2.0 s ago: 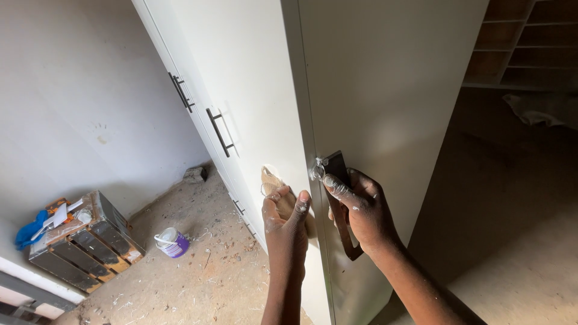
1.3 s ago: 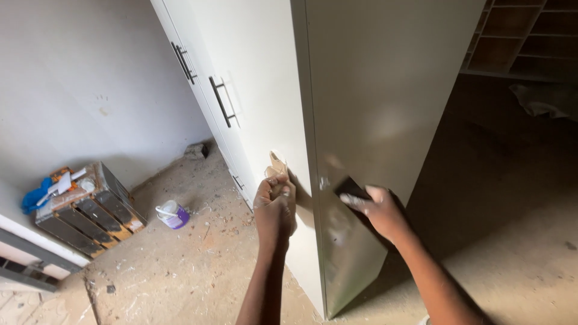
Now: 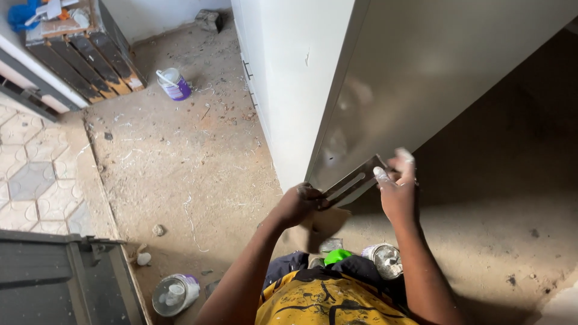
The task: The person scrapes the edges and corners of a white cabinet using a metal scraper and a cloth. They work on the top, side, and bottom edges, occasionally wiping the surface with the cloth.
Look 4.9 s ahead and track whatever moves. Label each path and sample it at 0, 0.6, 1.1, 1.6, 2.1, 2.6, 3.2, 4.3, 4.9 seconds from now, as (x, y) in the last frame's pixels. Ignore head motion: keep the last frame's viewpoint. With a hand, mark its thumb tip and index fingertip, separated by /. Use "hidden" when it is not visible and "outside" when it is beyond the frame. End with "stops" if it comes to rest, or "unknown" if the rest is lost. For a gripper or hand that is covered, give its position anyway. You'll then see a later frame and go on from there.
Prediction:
slotted metal scraper blade: (353, 183) (368, 166) (386, 145) (389, 122) (375, 104) (354, 125) (334, 150) (362, 146) (352, 131)
beige cloth: (318, 227) (319, 204) (375, 235) (350, 213) (323, 220) (325, 225) (321, 229) (316, 239) (314, 230)
left hand: (326, 204)/(327, 205) (327, 196)/(329, 197) (357, 174)/(359, 182) (342, 169)/(338, 168) (313, 188)/(313, 165) (311, 192)/(316, 166) (310, 196)/(312, 166) (310, 203)/(315, 201) (298, 186)/(292, 200)
right hand: (378, 165)/(385, 152) (369, 165)/(371, 166) (397, 131)/(409, 112) (406, 112)/(415, 107) (442, 73)/(379, 86) (411, 105)/(383, 113) (375, 151)/(358, 148) (406, 146)/(377, 138) (396, 120)/(383, 123)

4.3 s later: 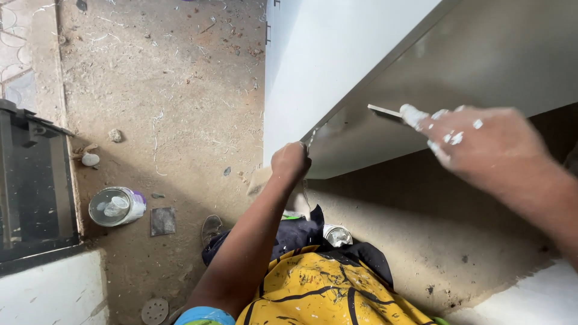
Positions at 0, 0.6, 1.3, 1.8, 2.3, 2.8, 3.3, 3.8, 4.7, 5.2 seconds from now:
slotted metal scraper blade: (390, 114) (393, 89) (341, 116) (358, 152) (311, 205) (363, 189) (373, 188) (336, 194) (470, 216) (467, 203)
beige cloth: (291, 197) (291, 187) (254, 133) (271, 159) (296, 172) (289, 177) (274, 132) (338, 165) (416, 181) (406, 163)
left hand: (298, 159)/(303, 159) (293, 136)/(279, 148) (247, 132)/(251, 113) (267, 116)/(270, 133) (296, 143)/(305, 133) (228, 124)/(238, 116) (272, 120)/(279, 104) (341, 156)/(340, 139) (299, 165)/(298, 158) (359, 201)/(356, 196)
right hand: (440, 131)/(412, 111) (453, 93)/(434, 92) (372, 127)/(368, 128) (378, 155)/(373, 153) (317, 173)/(317, 168) (368, 182)/(366, 181) (373, 185)/(373, 176) (318, 190)/(316, 186) (465, 204)/(466, 203) (472, 175)/(474, 164)

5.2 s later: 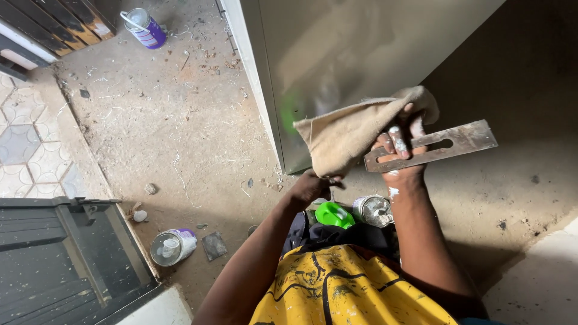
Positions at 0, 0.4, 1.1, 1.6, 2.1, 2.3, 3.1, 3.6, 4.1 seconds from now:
slotted metal scraper blade: (433, 147) (467, 150) (344, 176) (306, 170) (253, 197) (241, 219) (281, 189) (314, 173) (319, 126)
beige cloth: (361, 131) (400, 137) (319, 140) (271, 177) (236, 173) (248, 185) (214, 183) (254, 196) (240, 168)
left hand: (339, 181)/(338, 176) (289, 170)/(296, 168) (331, 178)/(329, 153) (260, 159)/(271, 157) (252, 185)/(255, 176) (252, 185)/(253, 186) (245, 171)/(234, 172) (247, 178)/(245, 182) (235, 156)/(232, 159)
right hand: (431, 116)/(423, 106) (462, 119)/(455, 107) (328, 144)/(329, 154) (309, 177)/(316, 173) (244, 201)/(247, 194) (250, 205)/(246, 215) (295, 205)/(291, 199) (294, 189)/(297, 185) (303, 135)/(305, 135)

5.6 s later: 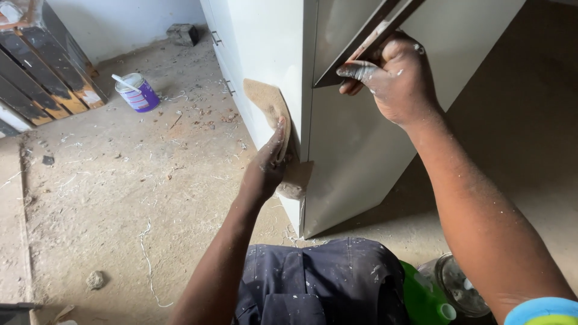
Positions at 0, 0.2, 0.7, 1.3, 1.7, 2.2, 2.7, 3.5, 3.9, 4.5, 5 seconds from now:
slotted metal scraper blade: (370, 38) (359, 60) (339, 132) (326, 182) (320, 204) (313, 209) (316, 212) (311, 227) (310, 222) (309, 229) (316, 227)
beige cloth: (275, 126) (272, 131) (265, 132) (269, 158) (268, 168) (268, 181) (233, 228) (268, 205) (276, 208) (259, 206) (273, 208)
left hand: (286, 155)/(283, 121) (280, 160)/(286, 125) (280, 171)/(282, 135) (275, 190)/(284, 160) (278, 202)/(281, 171) (274, 214)/(283, 185) (265, 210)/(270, 214) (265, 205)/(266, 201) (277, 205)/(276, 198) (297, 183)/(291, 185) (293, 186)/(287, 190)
right hand: (336, 65)/(347, 70) (329, 91)/(335, 91) (320, 143)/(322, 147) (308, 185)/(311, 187) (308, 203)/(307, 200) (304, 207)/(301, 207) (309, 214)/(304, 214) (308, 228)/(304, 225) (303, 225)/(307, 221) (301, 234)/(304, 231) (307, 229)/(311, 227)

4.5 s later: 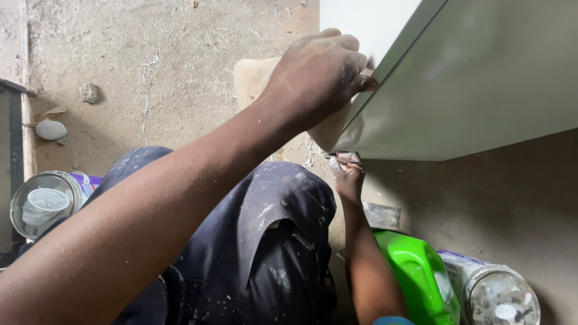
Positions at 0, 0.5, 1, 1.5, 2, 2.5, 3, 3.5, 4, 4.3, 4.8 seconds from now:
slotted metal scraper blade: (345, 158) (357, 162) (421, 147) (342, 112) (303, 75) (307, 102) (318, 109) (318, 105) (317, 105) (315, 107) (372, 139)
beige cloth: (289, 95) (312, 111) (295, 128) (298, 137) (234, 130) (243, 147) (245, 147) (246, 146) (249, 150) (260, 146) (287, 114)
left hand: (378, 83)/(361, 83) (366, 86)/(349, 90) (300, 110)/(294, 112) (316, 125)/(317, 125) (294, 90)/(296, 93) (299, 114)/(298, 115) (306, 121)/(304, 121) (307, 119)/(305, 118) (307, 120)/(307, 122) (309, 117)/(308, 120) (345, 132)/(347, 124)
right hand: (331, 159)/(337, 157) (344, 159)/(350, 159) (409, 140)/(404, 148) (355, 123)/(356, 121) (334, 143)/(333, 151) (336, 161)/(339, 158) (360, 173)/(359, 182) (328, 151)/(336, 155) (371, 180)/(372, 182) (360, 178)/(362, 183) (362, 150)/(371, 120)

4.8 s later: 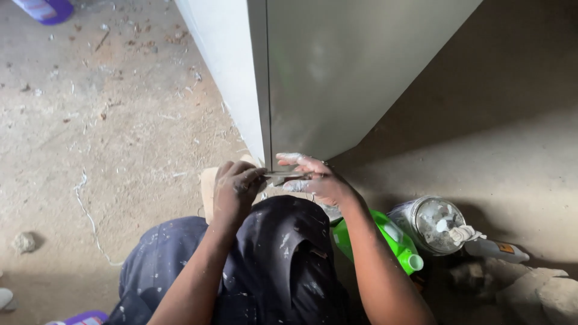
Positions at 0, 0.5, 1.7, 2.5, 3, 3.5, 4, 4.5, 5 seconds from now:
slotted metal scraper blade: (289, 174) (345, 114) hidden hidden hidden hidden hidden hidden hidden
beige cloth: (215, 188) (244, 183) hidden hidden hidden hidden hidden hidden hidden
left hand: (267, 178)/(265, 172) (246, 143)/(244, 153) unknown
right hand: (285, 187)/(281, 161) (394, 110)/(355, 109) unknown

